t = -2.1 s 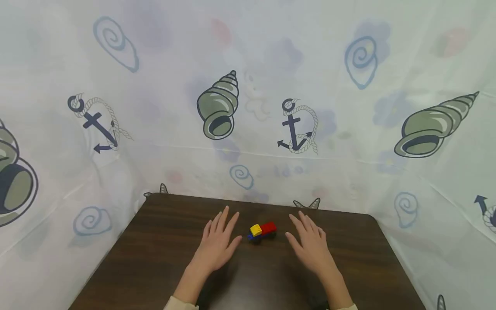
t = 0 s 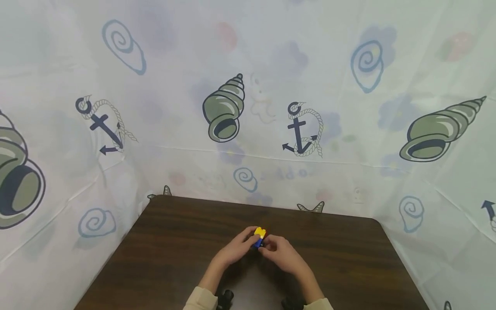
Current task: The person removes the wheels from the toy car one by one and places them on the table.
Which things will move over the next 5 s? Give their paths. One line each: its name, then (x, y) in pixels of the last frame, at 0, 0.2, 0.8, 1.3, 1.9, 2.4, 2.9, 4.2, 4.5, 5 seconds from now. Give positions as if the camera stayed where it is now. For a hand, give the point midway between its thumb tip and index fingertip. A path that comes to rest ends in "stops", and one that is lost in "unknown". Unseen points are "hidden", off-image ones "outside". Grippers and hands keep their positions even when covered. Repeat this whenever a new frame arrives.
red, yellow and blue toy car: (260, 238) (262, 238) (260, 241) (252, 235) (255, 237) (261, 238) (265, 240) (242, 234) (242, 230) (255, 236)
small black toy wheel: hidden hidden hidden hidden (260, 239) (265, 241) hidden (265, 236) (274, 238) (284, 228)
small black toy wheel: hidden hidden hidden hidden hidden hidden hidden (248, 249) (252, 236) (265, 245)
left hand: (252, 232) (256, 232) (253, 231) (246, 224) (250, 226) (254, 227) (259, 227) (233, 214) (233, 212) (249, 221)
right hand: (254, 249) (256, 249) (255, 250) (244, 243) (250, 245) (255, 246) (258, 247) (256, 234) (268, 233) (280, 227)

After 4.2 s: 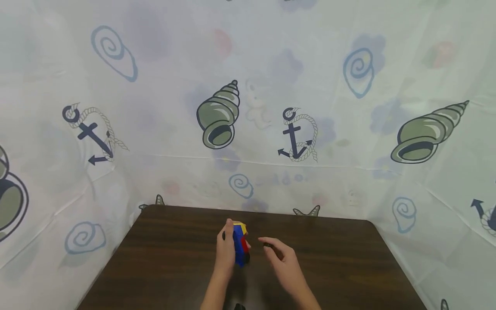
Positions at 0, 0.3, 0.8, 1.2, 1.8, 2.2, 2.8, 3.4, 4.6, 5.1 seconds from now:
red, yellow and blue toy car: (240, 243) (240, 238) (254, 243) (258, 250) (262, 251) (261, 252) (257, 239) (259, 237) (261, 253) (259, 250)
small black toy wheel: (267, 245) (275, 245) (284, 235) (292, 233) stops
small black toy wheel: (247, 257) (251, 243) (265, 252) (267, 263) (271, 265) (269, 265) (268, 248) (268, 245) (270, 257) (272, 256)
small black toy wheel: hidden hidden (243, 240) (251, 239) (254, 240) hidden hidden hidden hidden hidden
left hand: (231, 222) (231, 220) (247, 229) (252, 236) (255, 236) (255, 237) (248, 225) (254, 229) (262, 260) (262, 256)
right hand: (255, 242) (266, 240) (278, 233) (286, 231) (289, 231) (290, 231) (278, 235) (260, 249) (259, 264) (262, 256)

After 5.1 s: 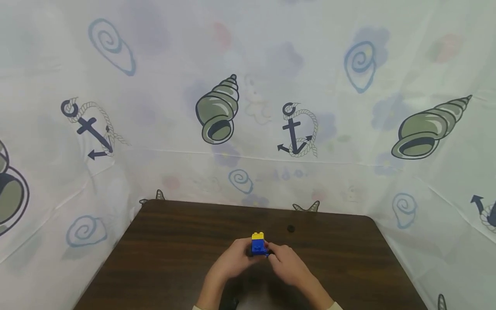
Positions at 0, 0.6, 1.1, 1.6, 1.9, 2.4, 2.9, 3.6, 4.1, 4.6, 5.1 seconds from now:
red, yellow and blue toy car: (258, 245) (257, 241) (256, 240) (255, 239) (252, 234) stops
small black toy wheel: (270, 251) (276, 247) (278, 248) (291, 234) (309, 229) (306, 232) (300, 230) stops
left hand: (260, 251) (260, 244) (259, 244) (258, 243) (257, 235) (253, 231) (253, 232) (253, 232) (252, 233) (249, 235) (245, 235)
right hand: (261, 251) (263, 247) (263, 246) (286, 230) (300, 226) (300, 228) (296, 226) (296, 226) (301, 227) (294, 231) (264, 235)

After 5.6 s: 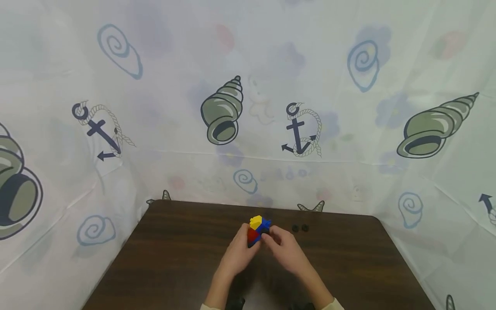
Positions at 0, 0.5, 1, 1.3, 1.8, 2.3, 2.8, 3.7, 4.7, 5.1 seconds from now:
red, yellow and blue toy car: (257, 230) (254, 241) (249, 250) (251, 251) (254, 247) (254, 249) (257, 248) (263, 254) (258, 250) (258, 251)
small black toy wheel: (263, 231) (266, 234) (259, 241) (262, 243) (263, 241) (263, 241) (264, 243) (270, 247) (276, 242) (290, 235)
small black toy wheel: hidden (256, 257) (252, 266) (252, 267) (255, 264) (256, 265) (257, 267) (264, 271) (264, 263) (267, 261)
left hand: (251, 235) (247, 224) (247, 231) (249, 234) (249, 231) (249, 230) (252, 232) (255, 238) (252, 230) (251, 226)
right hand: (256, 237) (258, 239) (251, 247) (252, 248) (254, 245) (256, 247) (255, 249) (261, 254) (268, 243) (279, 234)

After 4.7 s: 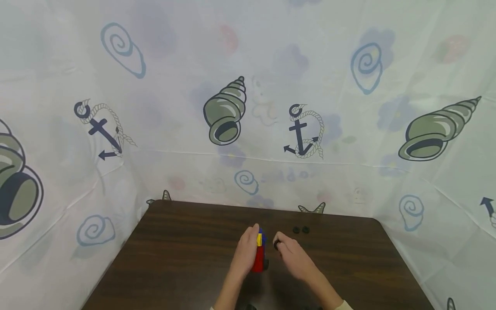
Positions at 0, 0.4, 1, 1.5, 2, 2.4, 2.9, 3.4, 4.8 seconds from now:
red, yellow and blue toy car: (260, 251) (260, 252) (259, 253) (258, 253) (257, 254) (257, 252) (257, 251) (257, 250) (258, 235)
small black toy wheel: (277, 244) (292, 237) (315, 228) (320, 229) (317, 233) (316, 230) stops
small black toy wheel: (266, 264) (268, 263) (268, 265) (266, 264) (265, 264) (265, 263) (266, 264) (266, 261) (265, 247)
left hand: (253, 231) (253, 227) (256, 229) (255, 229) (254, 229) (253, 228) (253, 227) (251, 225) (257, 222)
right hand: (269, 244) (281, 235) (304, 225) (310, 228) (308, 234) (308, 230) (309, 228) (313, 228) (256, 244)

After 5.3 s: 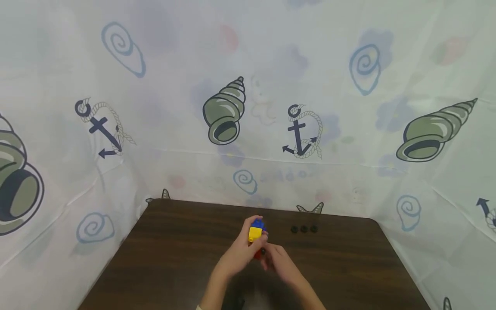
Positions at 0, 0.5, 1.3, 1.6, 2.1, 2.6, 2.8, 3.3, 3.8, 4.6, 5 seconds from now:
red, yellow and blue toy car: (257, 236) (258, 242) (262, 248) (263, 251) (261, 248) (264, 252) (266, 253) (270, 255) (269, 254) (261, 247) (256, 245)
small black toy wheel: (263, 251) (265, 253) hidden hidden hidden hidden hidden hidden hidden (275, 258) (281, 248)
left hand: (257, 225) (258, 247) (257, 257) (258, 259) (260, 256) (260, 260) (260, 261) (265, 263) (266, 262) (258, 253) (254, 251)
right hand: (257, 251) (257, 249) (251, 256) (252, 259) (255, 258) (253, 262) (253, 265) (256, 266) (258, 269) (263, 259) (270, 246)

